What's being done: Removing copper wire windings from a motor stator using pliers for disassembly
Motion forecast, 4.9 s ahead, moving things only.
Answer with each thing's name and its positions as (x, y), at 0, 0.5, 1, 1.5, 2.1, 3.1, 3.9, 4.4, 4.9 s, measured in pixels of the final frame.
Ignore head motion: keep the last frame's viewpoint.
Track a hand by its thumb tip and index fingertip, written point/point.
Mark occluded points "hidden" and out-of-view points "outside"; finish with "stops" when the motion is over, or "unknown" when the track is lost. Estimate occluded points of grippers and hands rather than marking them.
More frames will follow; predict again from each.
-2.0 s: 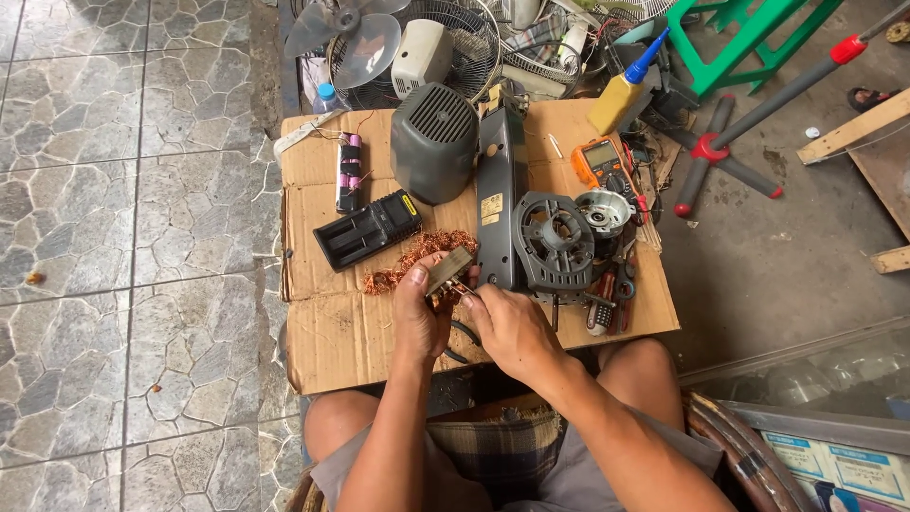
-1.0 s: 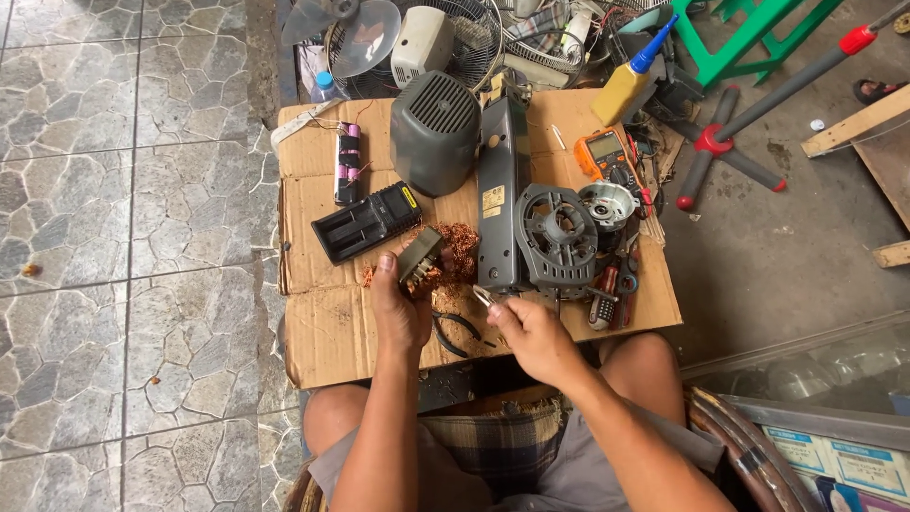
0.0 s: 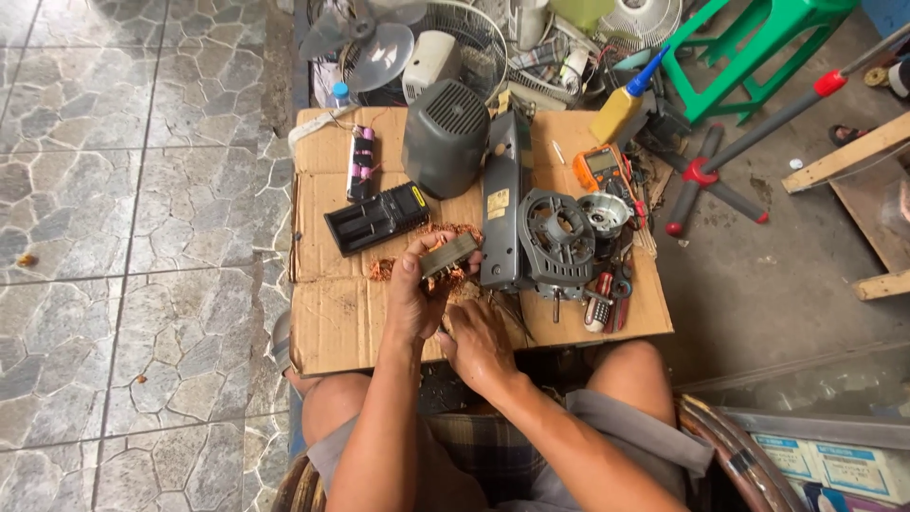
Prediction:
motor stator with copper windings: (448, 260) (434, 249) (447, 255) (449, 255) (459, 261) (468, 275) (480, 257) (467, 248) (458, 255)
black-handled cutting pliers: (444, 329) (449, 313) (453, 312) (456, 308) (517, 249) (514, 247) (514, 228) (504, 225) (497, 235)
left hand: (403, 254)/(450, 234) (379, 243)/(454, 229) (400, 245)/(450, 234) (399, 247)/(454, 232) (422, 238)/(465, 243) (472, 282)/(478, 256) (434, 257)/(442, 227) (442, 246)/(459, 220) (414, 255)/(456, 233)
right hand: (438, 336)/(448, 314) (444, 308)/(453, 304) (448, 319)/(460, 309) (470, 313)/(464, 306) (482, 276)/(498, 252) (489, 268)/(501, 249) (494, 249)/(505, 233) (483, 240)/(494, 227) (471, 257)/(484, 243)

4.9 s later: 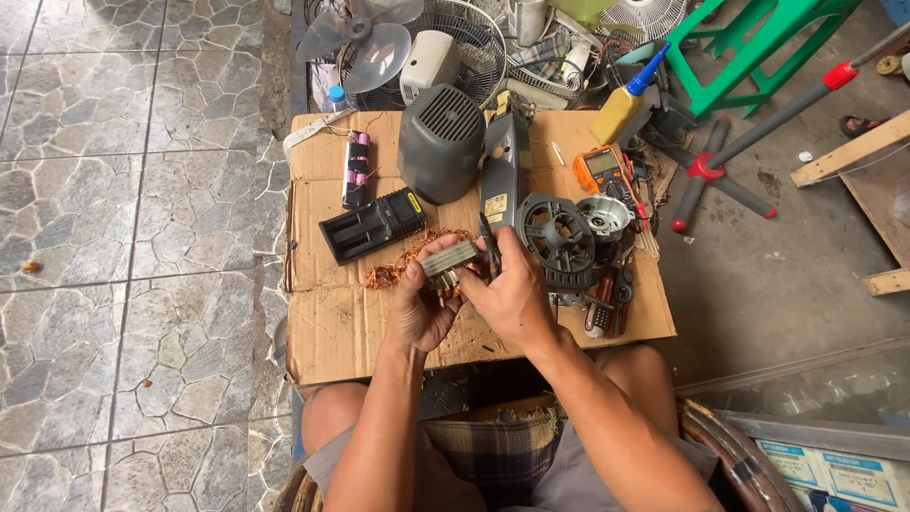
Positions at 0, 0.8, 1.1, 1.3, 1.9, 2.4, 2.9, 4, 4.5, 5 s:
motor stator with copper windings: (451, 265) (444, 272) (446, 272) (448, 270) (453, 268) (458, 272) (467, 275) (461, 277) (448, 267) (445, 272)
black-handled cutting pliers: (489, 246) (480, 351) (468, 344) (464, 341) (465, 335) (467, 335) (471, 334) (472, 335) (472, 332) hidden
left hand: (406, 266)/(450, 240) (410, 273)/(456, 247) (404, 267)/(458, 241) (411, 264)/(454, 236) (417, 266)/(454, 238) (427, 269)/(455, 241) (442, 277)/(457, 245) (430, 277)/(455, 248) (418, 270)/(438, 245) (407, 263)/(442, 238)
right hand: (464, 268)/(476, 254) (481, 366)/(494, 365) (479, 374)/(457, 369) (477, 368)/(453, 361) (477, 362)/(451, 356) (474, 353)/(453, 353) (474, 336)/(463, 352) (478, 343)/(470, 366) (474, 345)/(475, 362) (394, 374)/(488, 400)

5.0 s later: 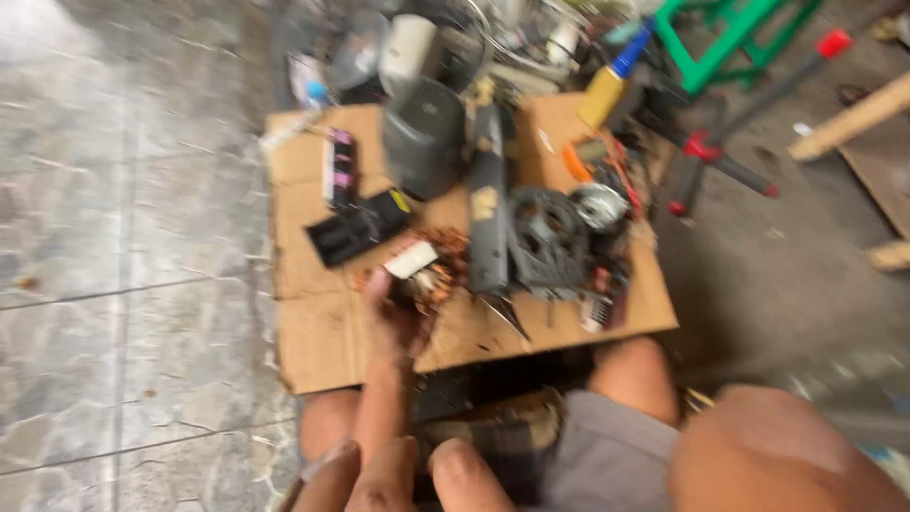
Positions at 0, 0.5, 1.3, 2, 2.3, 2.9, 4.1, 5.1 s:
motor stator with copper windings: (417, 270) (410, 262) (431, 275) (448, 273) (443, 273) (446, 276) (428, 277) (446, 280)
black-handled cutting pliers: hidden hidden (450, 334) (454, 320) (462, 312) (458, 329) (456, 337) (460, 326)
left hand: (375, 264)/(413, 234) (372, 265)/(407, 232) (396, 283)/(421, 238) (427, 283)/(425, 242) (414, 277)/(426, 247) (419, 289)/(427, 250) (389, 271)/(428, 243) (420, 289)/(423, 247)

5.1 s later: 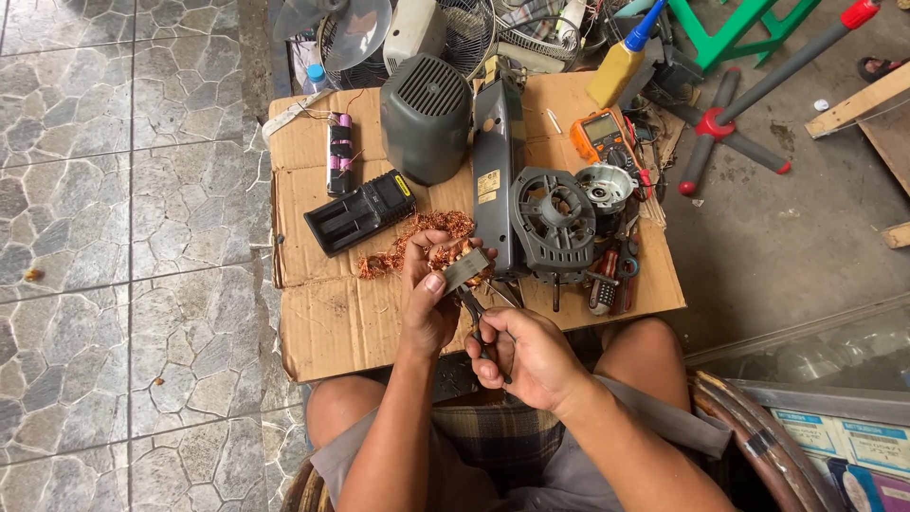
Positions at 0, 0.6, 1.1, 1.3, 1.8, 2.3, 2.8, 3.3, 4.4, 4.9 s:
motor stator with copper windings: (464, 269) (456, 264) (446, 270) (458, 270) (443, 270) (449, 263) (463, 267) (452, 275) (447, 265) (447, 264)
left hand: (438, 278)/(440, 236) (423, 270)/(443, 237) (405, 267)/(447, 235) (422, 271)/(451, 237) (405, 264)/(449, 236) (425, 267)/(438, 239) (443, 280)/(438, 236) (421, 284)/(445, 236) (414, 261)/(443, 234) (408, 246)/(464, 234)
right hand: (489, 314)/(488, 334) (478, 318)/(474, 342) (478, 339)/(461, 356) (479, 336)/(468, 357) (487, 321)/(492, 351) (480, 336)/(495, 351) (485, 334)/(494, 338) (495, 334)/(478, 353) (487, 331)/(498, 340) (488, 323)/(501, 327)

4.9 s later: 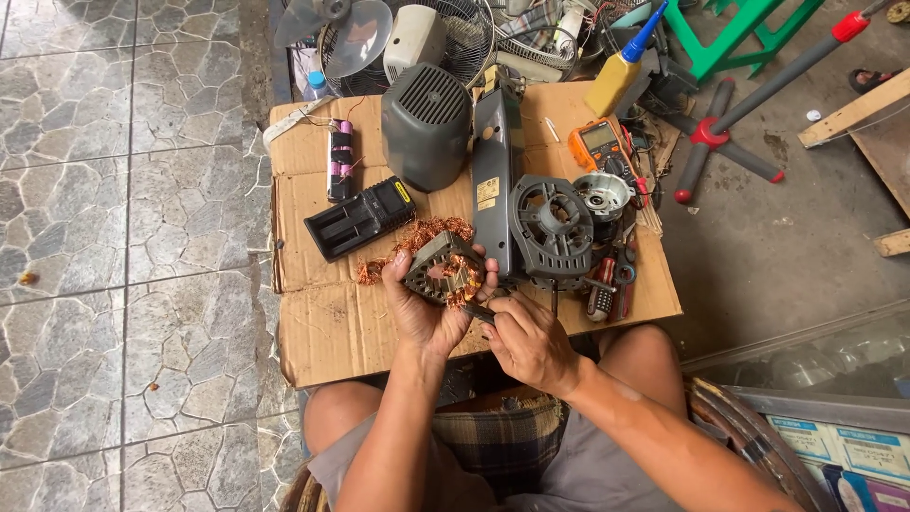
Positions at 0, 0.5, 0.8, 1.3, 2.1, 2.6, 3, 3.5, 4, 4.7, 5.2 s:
black-handled cutting pliers: (482, 313) (480, 320) (486, 330) (470, 344) (460, 315) (456, 304) (458, 311) (468, 319) (475, 334) (465, 318) (461, 308)
left hand: (407, 252)/(462, 240) (414, 272)/(447, 239) (422, 290)/(449, 242) (401, 291)/(438, 252) (414, 289)/(435, 249) (414, 268)/(434, 248) (427, 285)/(435, 251) (407, 281)/(433, 249) (409, 288)/(432, 250) (427, 293)/(432, 251) (428, 280)/(430, 248)
right hand: (486, 329)/(499, 333) (492, 322)/(502, 353) (496, 326)/(503, 360) (486, 338)/(474, 365) (466, 322)/(467, 353) (468, 325)/(477, 334) (468, 327)/(476, 348) (476, 330)/(467, 350) (488, 322)/(475, 353) (474, 311)/(474, 342) (466, 327)/(480, 335)

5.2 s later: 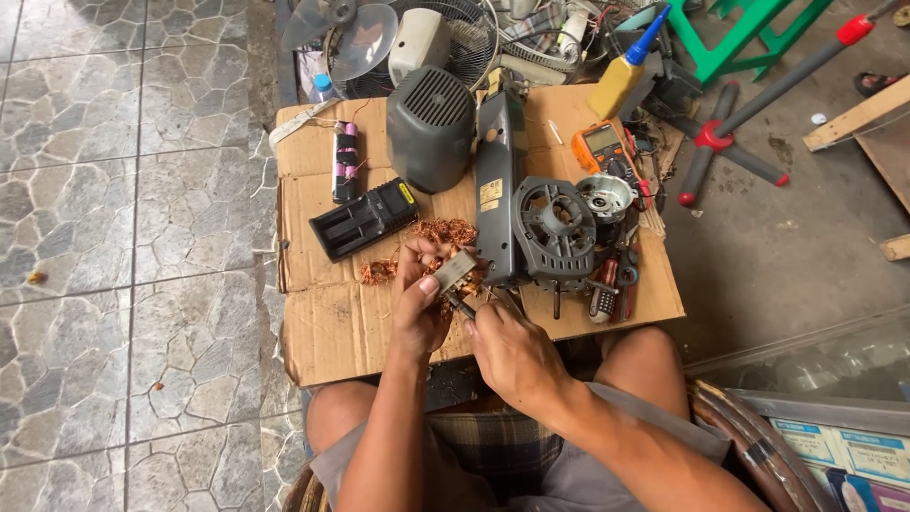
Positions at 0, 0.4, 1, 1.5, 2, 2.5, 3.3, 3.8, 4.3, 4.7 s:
motor stator with copper windings: (454, 273) (424, 268) (419, 273) (429, 277) (440, 272) (455, 266) (473, 298) (473, 294) (445, 283) (454, 285)
black-handled cutting pliers: (464, 309) (471, 305) (486, 324) (468, 327) (470, 325) (497, 249) (463, 265) (466, 250) (507, 322) (485, 335)
left hand: (431, 280)/(434, 249) (397, 272)/(410, 247) (391, 279)/(409, 244) (401, 284)/(420, 247) (415, 284)/(418, 249) (380, 287)/(417, 244) (425, 281)/(484, 255) (447, 295)/(482, 266) (410, 289)/(452, 246) (435, 291)/(456, 251)
right hand: (469, 327)/(483, 336) (481, 321)/(486, 339) (496, 337)/(476, 343) (484, 328)/(459, 343) (481, 325)/(467, 341) (466, 288)/(491, 282) (491, 293)/(492, 279) (489, 284)/(487, 274) (515, 342)/(494, 350) (503, 358)/(474, 356)

